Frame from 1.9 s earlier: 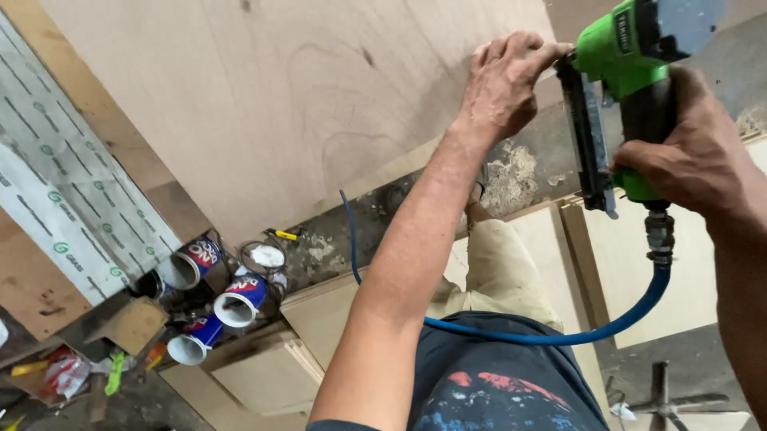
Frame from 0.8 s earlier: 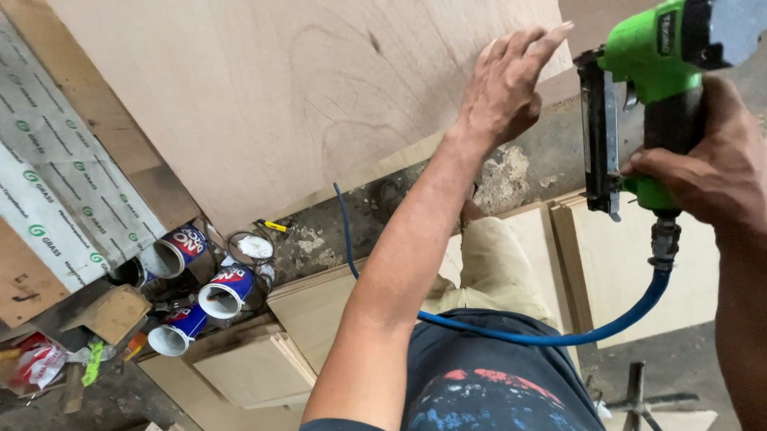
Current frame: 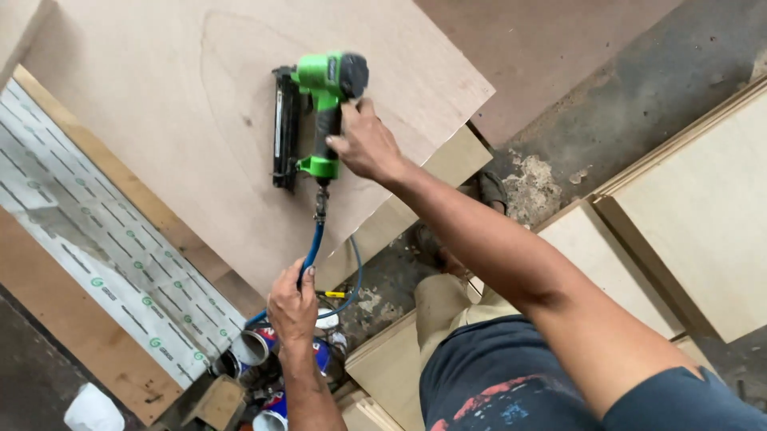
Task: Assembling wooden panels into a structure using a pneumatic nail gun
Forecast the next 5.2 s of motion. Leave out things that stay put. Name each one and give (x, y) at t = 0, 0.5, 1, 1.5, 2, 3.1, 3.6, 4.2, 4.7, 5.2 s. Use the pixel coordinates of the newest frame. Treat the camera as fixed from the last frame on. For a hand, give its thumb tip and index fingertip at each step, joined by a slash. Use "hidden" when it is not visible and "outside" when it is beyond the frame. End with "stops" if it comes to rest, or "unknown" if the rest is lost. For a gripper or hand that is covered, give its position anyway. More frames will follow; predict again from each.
green pneumatic nail gun: (319, 110) (328, 117) (328, 117) (328, 117) (328, 117) (328, 117) (342, 129) (340, 45) (331, 23) (355, 94)
blue air hose: (304, 271) (354, 270) (354, 270) (354, 270) (354, 270) (354, 270) (334, 287) (463, 174) (418, 267) (418, 267)
large pinkish plywood panel: (240, 108) (240, 108) (240, 108) (240, 108) (240, 108) (240, 108) (240, 108) (240, 108) (240, 108) (348, 151)
left hand: (311, 269)/(307, 260) (425, 181)/(400, 155) (431, 162)/(393, 146) (434, 157)/(399, 142) (433, 160)/(398, 145) (436, 156)/(401, 145) (375, 188)/(357, 197) (483, 148)/(426, 153) (436, 219)/(433, 223) (268, 273)/(273, 273)
right hand: (324, 145)/(338, 119) (497, 29)/(468, 26) (477, 30)/(441, 34) (511, 64)/(474, 61) (527, 76)/(491, 75) (509, 77)/(474, 70) (483, 76)/(473, 83) (348, 39)/(356, 32) (353, 9)/(371, 5) (403, 257)/(401, 239)

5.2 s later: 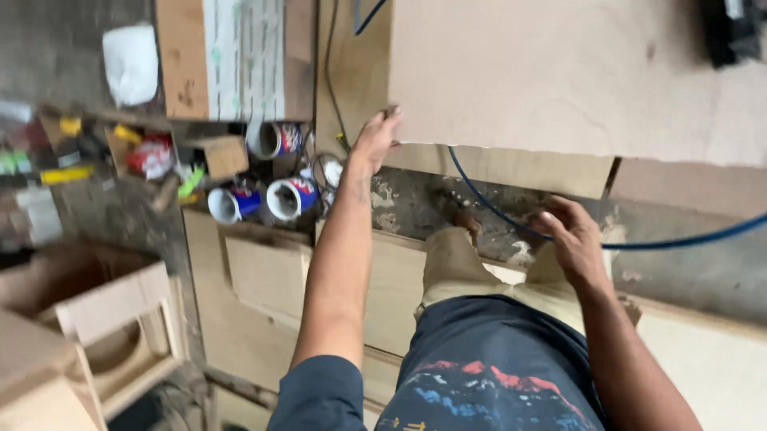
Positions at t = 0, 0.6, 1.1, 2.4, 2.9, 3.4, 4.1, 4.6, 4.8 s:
large pinkish plywood panel: (575, 72) (568, 81) (498, 78) outside (483, 20) (474, 47) (459, 60) (451, 64) (448, 68)
left hand: (404, 104)/(392, 107) (404, 103)/(395, 103) (403, 105)/(397, 108) (400, 115)/(392, 110) (404, 117)/(394, 101) (402, 115)/(386, 94) (402, 114)/(387, 93) (403, 114)/(386, 89) (404, 113)/(390, 97)
right hand: (542, 213)/(549, 197) (501, 178)/(542, 147) (487, 176)/(537, 143) outside/(759, 165) unknown

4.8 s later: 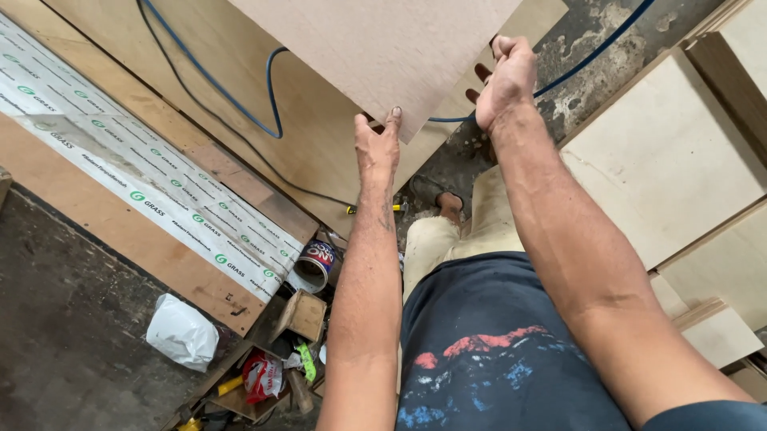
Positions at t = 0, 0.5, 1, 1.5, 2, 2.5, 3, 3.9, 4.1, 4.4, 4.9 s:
large pinkish plywood panel: (378, 46) (378, 46) (383, 49) (384, 45) outside outside outside outside outside outside outside
left hand: (397, 105)/(368, 116) (394, 104)/(380, 136) (397, 109)/(385, 122) (397, 112)/(372, 121) (391, 114)/(367, 132) (387, 120)/(362, 139) (399, 115)/(362, 128) (399, 114)/(362, 128) (391, 116)/(365, 128) (382, 117)/(373, 130) (389, 117)/(375, 129)
right hand: (503, 43)/(504, 61) (479, 69)/(482, 84) (439, 115)/(440, 103) (462, 138)/(449, 139) outside outside outside outside outside (557, 2)/outside outside

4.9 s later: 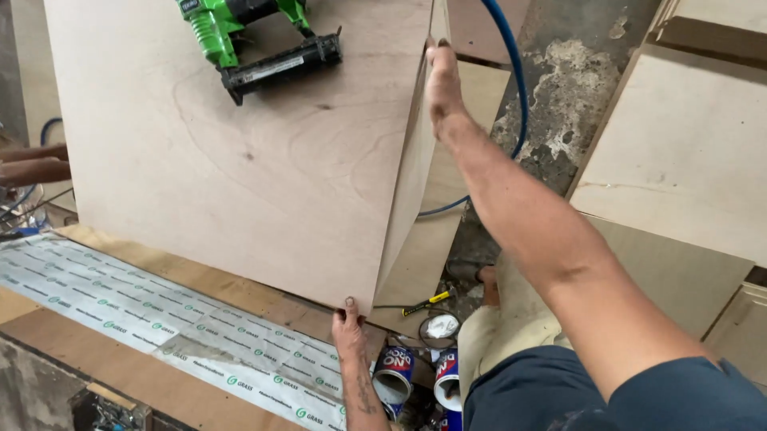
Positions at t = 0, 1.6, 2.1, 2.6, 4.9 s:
large pinkish plywood panel: (234, 132) (306, 177) (316, 181) (325, 209) (354, 278)
left hand: (348, 301)/(351, 300) (436, 34)/(394, 30) (409, 51)/(397, 20) (408, 68)/(408, 25) (372, 273)/(340, 300)

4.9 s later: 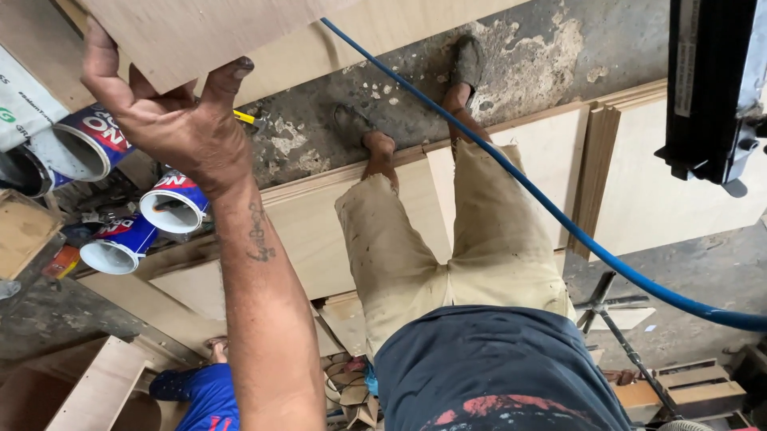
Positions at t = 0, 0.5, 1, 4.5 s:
green pneumatic nail gun: hidden hidden (711, 98) (612, 68)
large pinkish plywood panel: (204, 30) outside stops
left hand: (240, 55)/(110, 31) (271, 69)/(137, 43) outside (238, 35)/(208, 5)

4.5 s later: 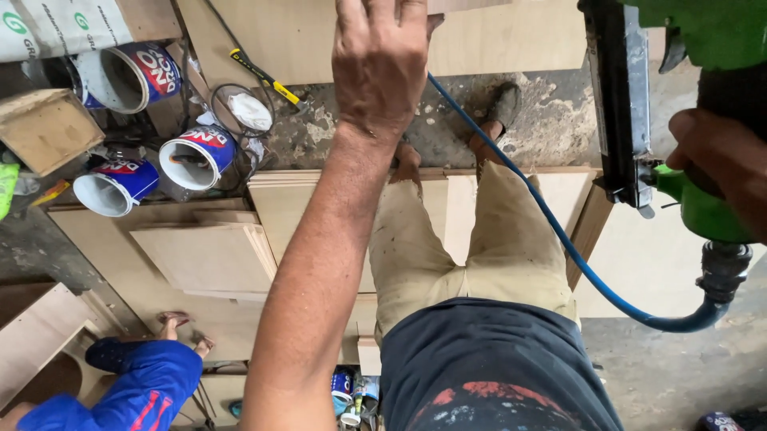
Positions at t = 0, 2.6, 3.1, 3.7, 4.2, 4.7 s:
green pneumatic nail gun: (695, 102) hidden hidden outside (613, 61) (698, 86)
left hand: outside outside outside outside outside (369, 6)/outside

